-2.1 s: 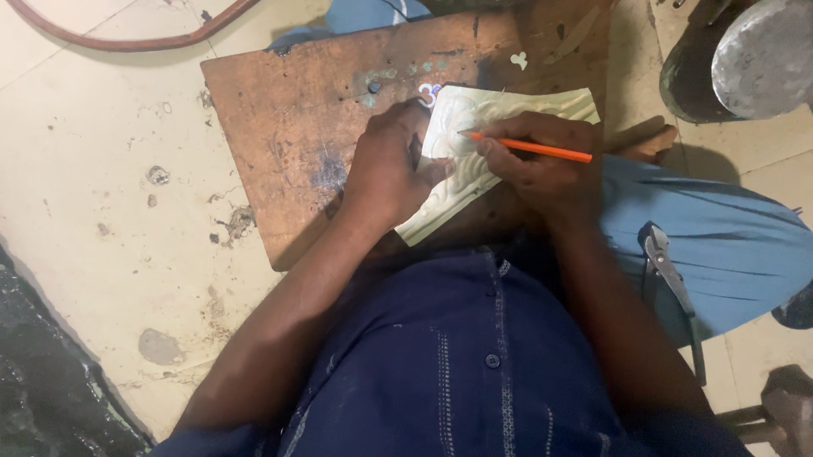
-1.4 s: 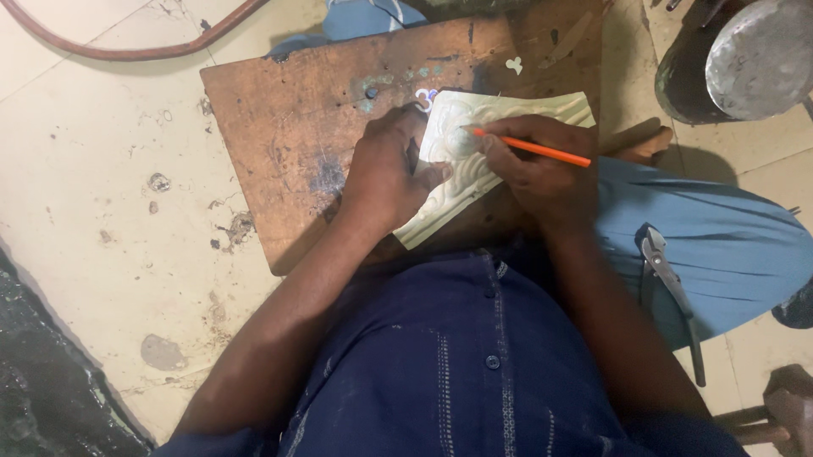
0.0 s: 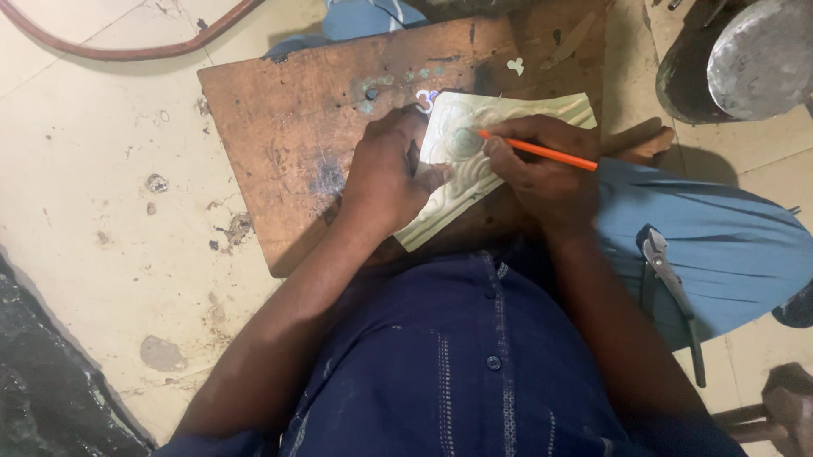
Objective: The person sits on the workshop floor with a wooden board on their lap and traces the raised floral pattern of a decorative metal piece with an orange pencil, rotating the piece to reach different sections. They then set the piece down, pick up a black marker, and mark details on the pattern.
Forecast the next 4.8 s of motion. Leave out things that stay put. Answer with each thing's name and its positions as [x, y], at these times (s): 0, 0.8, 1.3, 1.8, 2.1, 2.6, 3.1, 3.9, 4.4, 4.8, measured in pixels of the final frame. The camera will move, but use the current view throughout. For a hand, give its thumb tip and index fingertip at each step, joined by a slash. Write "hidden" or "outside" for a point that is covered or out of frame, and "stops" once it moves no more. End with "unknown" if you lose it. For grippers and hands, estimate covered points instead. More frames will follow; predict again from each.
right hand: [493, 140]/[495, 130] [496, 142]/[499, 136] [496, 141]/[498, 133] [498, 143]/[499, 135] [504, 142]/[507, 135] [501, 147]/[504, 138] [502, 144]/[505, 137] [506, 147]/[507, 142] stops

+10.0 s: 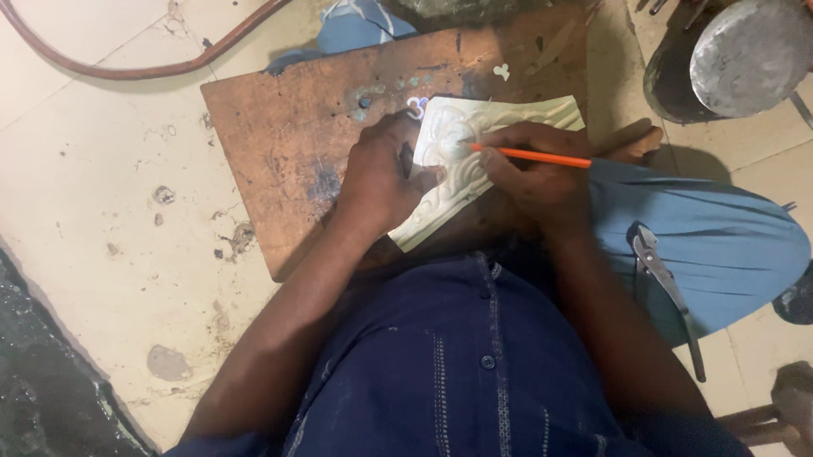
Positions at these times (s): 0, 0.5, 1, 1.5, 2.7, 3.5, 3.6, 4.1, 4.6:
right hand: [484, 153]/[488, 142] [476, 159]/[479, 150] [476, 158]/[481, 151] [477, 157]/[480, 149] [499, 148]/[502, 140] [491, 145]/[494, 137] [493, 143]/[494, 134] [502, 149]/[505, 145] [494, 146]/[499, 137]

